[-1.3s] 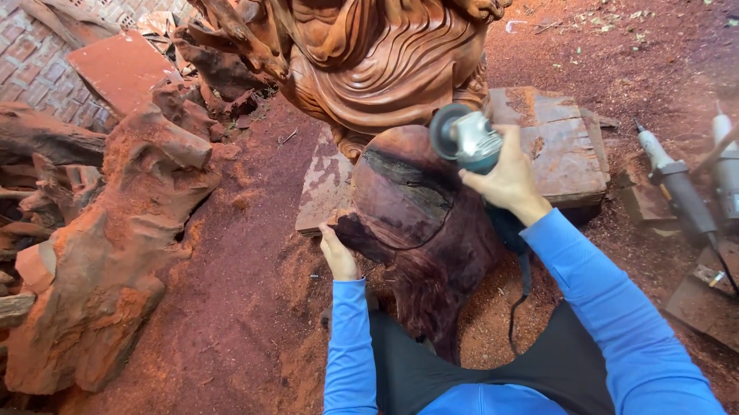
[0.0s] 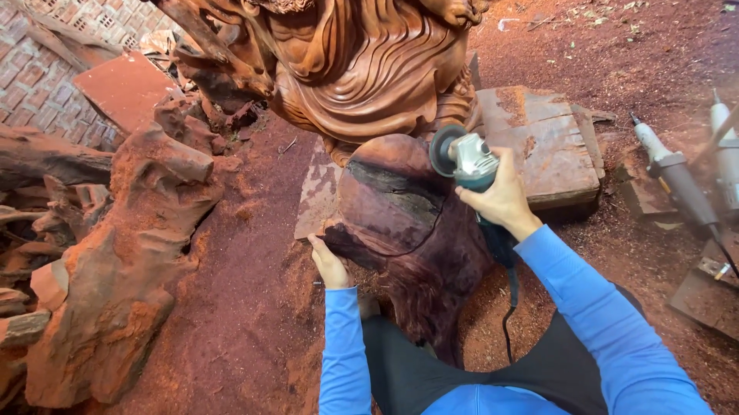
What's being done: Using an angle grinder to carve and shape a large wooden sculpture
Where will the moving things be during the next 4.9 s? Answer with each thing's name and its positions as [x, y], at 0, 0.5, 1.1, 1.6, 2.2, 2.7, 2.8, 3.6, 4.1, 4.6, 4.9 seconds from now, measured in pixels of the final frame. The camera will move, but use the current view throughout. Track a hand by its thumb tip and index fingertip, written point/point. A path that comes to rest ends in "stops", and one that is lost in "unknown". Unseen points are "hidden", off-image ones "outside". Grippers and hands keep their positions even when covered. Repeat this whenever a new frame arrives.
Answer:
angle grinder: [473, 165] [479, 188] [463, 224] [441, 224] [433, 220] [437, 192] [432, 199] [416, 167] [403, 168] [401, 164] [400, 161]
left hand: [307, 239]/[334, 244] [297, 229]/[329, 241] [306, 230]/[326, 242] [315, 237]/[335, 233] [318, 238]/[340, 233] [321, 238]/[343, 234] stops
right hand: [454, 188]/[485, 147] [461, 211]/[492, 170] [452, 244]/[475, 205] [434, 248]/[451, 205] [431, 246]/[440, 199] [428, 222]/[447, 171] [425, 228]/[438, 177] [423, 203]/[424, 143] [419, 207]/[412, 145] [416, 202]/[411, 140] [412, 198]/[410, 139]

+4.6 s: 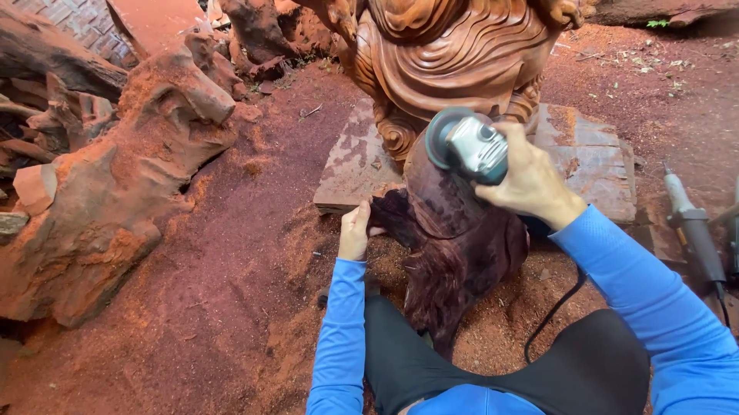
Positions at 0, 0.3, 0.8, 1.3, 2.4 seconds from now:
angle grinder: [476, 148] [476, 144] [467, 203] [469, 218] [477, 242]
right hand: [479, 189]/[494, 127] [475, 184]/[494, 125] [471, 235]/[485, 181] [462, 242]/[484, 198] [470, 257]/[499, 229]

